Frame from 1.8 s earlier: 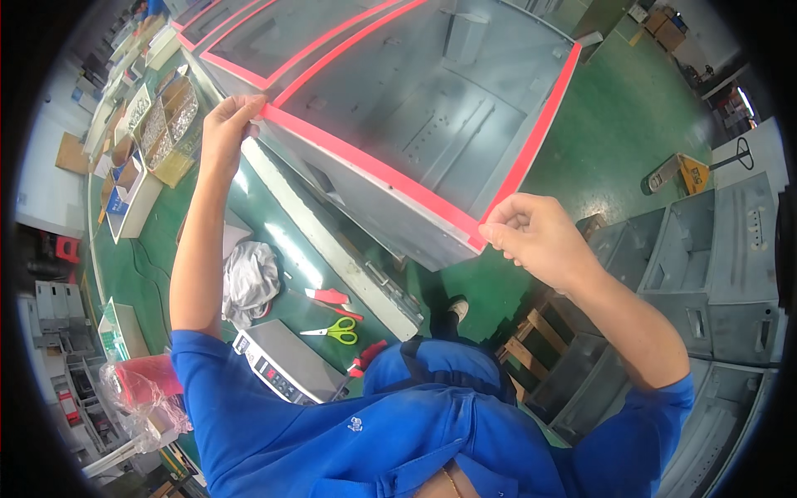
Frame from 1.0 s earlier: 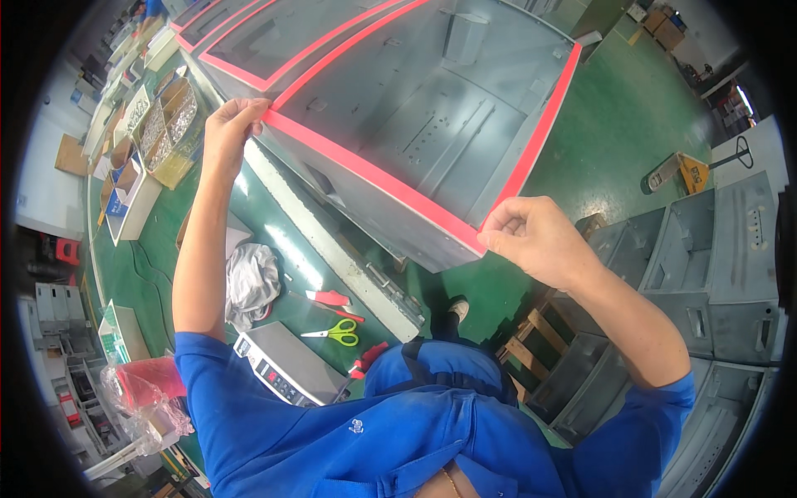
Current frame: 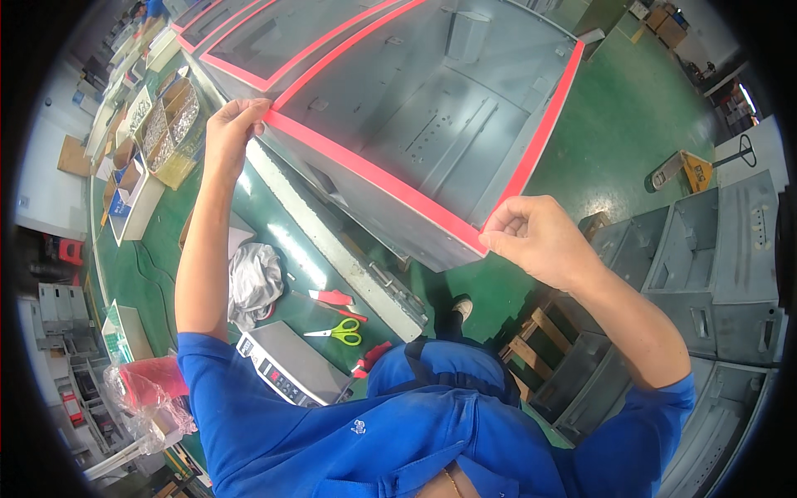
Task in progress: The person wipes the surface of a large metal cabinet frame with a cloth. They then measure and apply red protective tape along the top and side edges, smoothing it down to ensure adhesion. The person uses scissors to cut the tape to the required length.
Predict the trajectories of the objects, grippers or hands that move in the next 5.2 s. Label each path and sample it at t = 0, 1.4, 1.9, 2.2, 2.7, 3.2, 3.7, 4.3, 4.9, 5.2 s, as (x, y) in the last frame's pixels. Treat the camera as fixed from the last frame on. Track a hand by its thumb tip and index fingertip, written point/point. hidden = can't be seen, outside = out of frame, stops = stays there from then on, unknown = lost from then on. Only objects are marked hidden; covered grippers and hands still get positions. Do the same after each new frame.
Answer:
left hand: (264, 105)/(268, 103) (261, 107)/(266, 103) (270, 108)/(271, 106) (272, 109)/(270, 110) (281, 108)/(279, 108) (282, 110)/(278, 110) (282, 112)/(278, 110) (256, 104)/(263, 100) (271, 103)/(284, 102) (265, 107)/(279, 105)
right hand: (487, 236)/(494, 240) (504, 261)/(497, 239) (500, 265)/(487, 247) (502, 265)/(488, 246) (504, 264)/(492, 243) (506, 263)/(492, 245) (506, 262)/(493, 244) (507, 265)/(493, 245) (510, 266)/(495, 247) (509, 273)/(498, 253)

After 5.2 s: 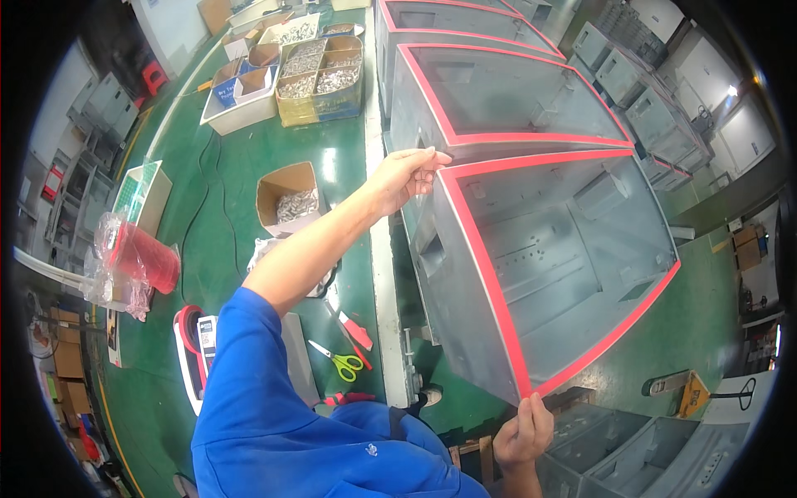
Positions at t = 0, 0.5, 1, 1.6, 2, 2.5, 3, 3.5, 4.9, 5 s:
strip of red tape: (488, 276) (496, 287) (495, 298) stops
left hand: (438, 154)/(447, 161) (447, 161)/(451, 162) (397, 199)/(395, 187) (446, 377)/(432, 351) (464, 392)/(453, 367) (522, 405)/(508, 381) (502, 400)/(485, 374) (529, 392)/(522, 377) (528, 400)/(538, 387) (525, 406)/(533, 393)
right hand: (521, 419)/(527, 402) (517, 420)/(520, 407) (562, 264)/(549, 241) (483, 211)/(448, 192) (521, 326)/(494, 329) (526, 344)/(502, 362) (521, 309)/(496, 327) (523, 326)/(487, 316) (470, 201)/(470, 190) (449, 200)/(455, 192)

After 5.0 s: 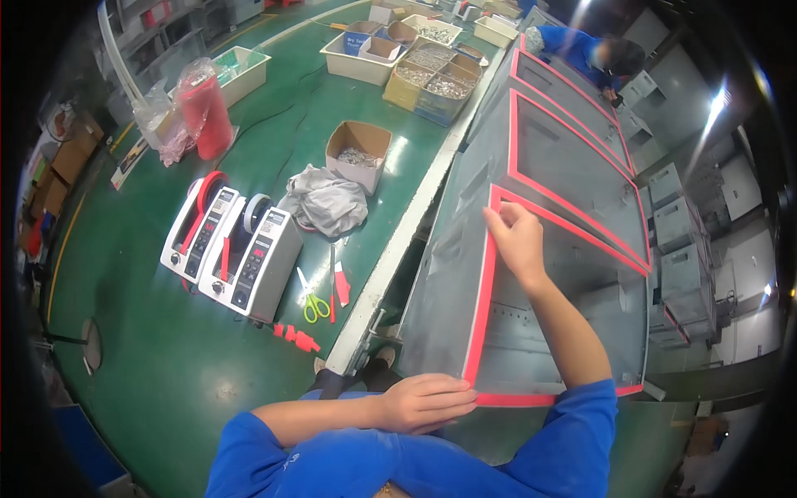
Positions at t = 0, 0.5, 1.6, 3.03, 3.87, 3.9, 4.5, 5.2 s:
strip of red tape: (486, 293) (487, 284) (494, 263) (487, 281) (488, 278) (488, 278) (478, 289) (478, 289)
right hand: (488, 213)/(495, 212) (490, 208)/(501, 206) (519, 166)/(518, 169) (496, 189)/(499, 189) (495, 190)/(499, 189) (495, 190)/(499, 189) (501, 180)/(503, 180) (496, 182)/(496, 189)

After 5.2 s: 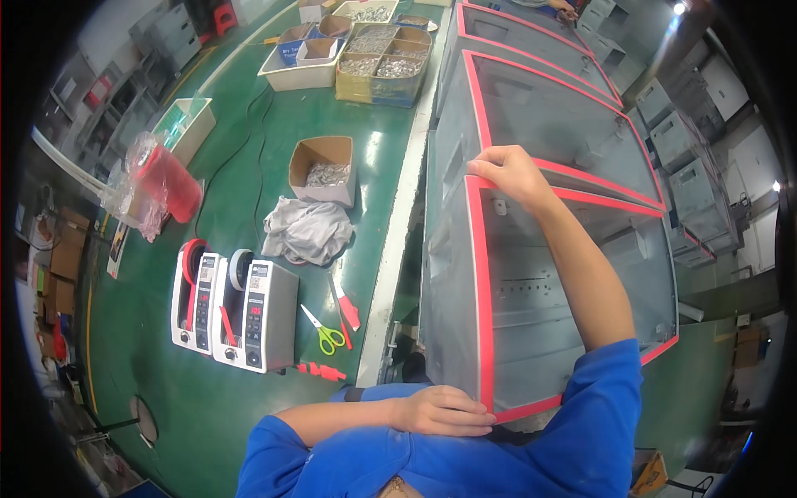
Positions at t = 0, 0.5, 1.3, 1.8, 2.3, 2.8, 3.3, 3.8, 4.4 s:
left hand: (470, 424)/(484, 427) (466, 269)/(496, 250) (468, 382)/(495, 370) (435, 204)/(480, 185) (450, 479)/(462, 482) (586, 495)/(593, 484) outside outside outside
right hand: (473, 169)/(475, 174) (557, 293)/(558, 270) (563, 358)/(566, 344) (555, 339)/(557, 330) (535, 340)/(532, 329) (474, 436)/(477, 434) (556, 362)/(554, 360) (583, 352)/(581, 342) (639, 335)/(636, 329)

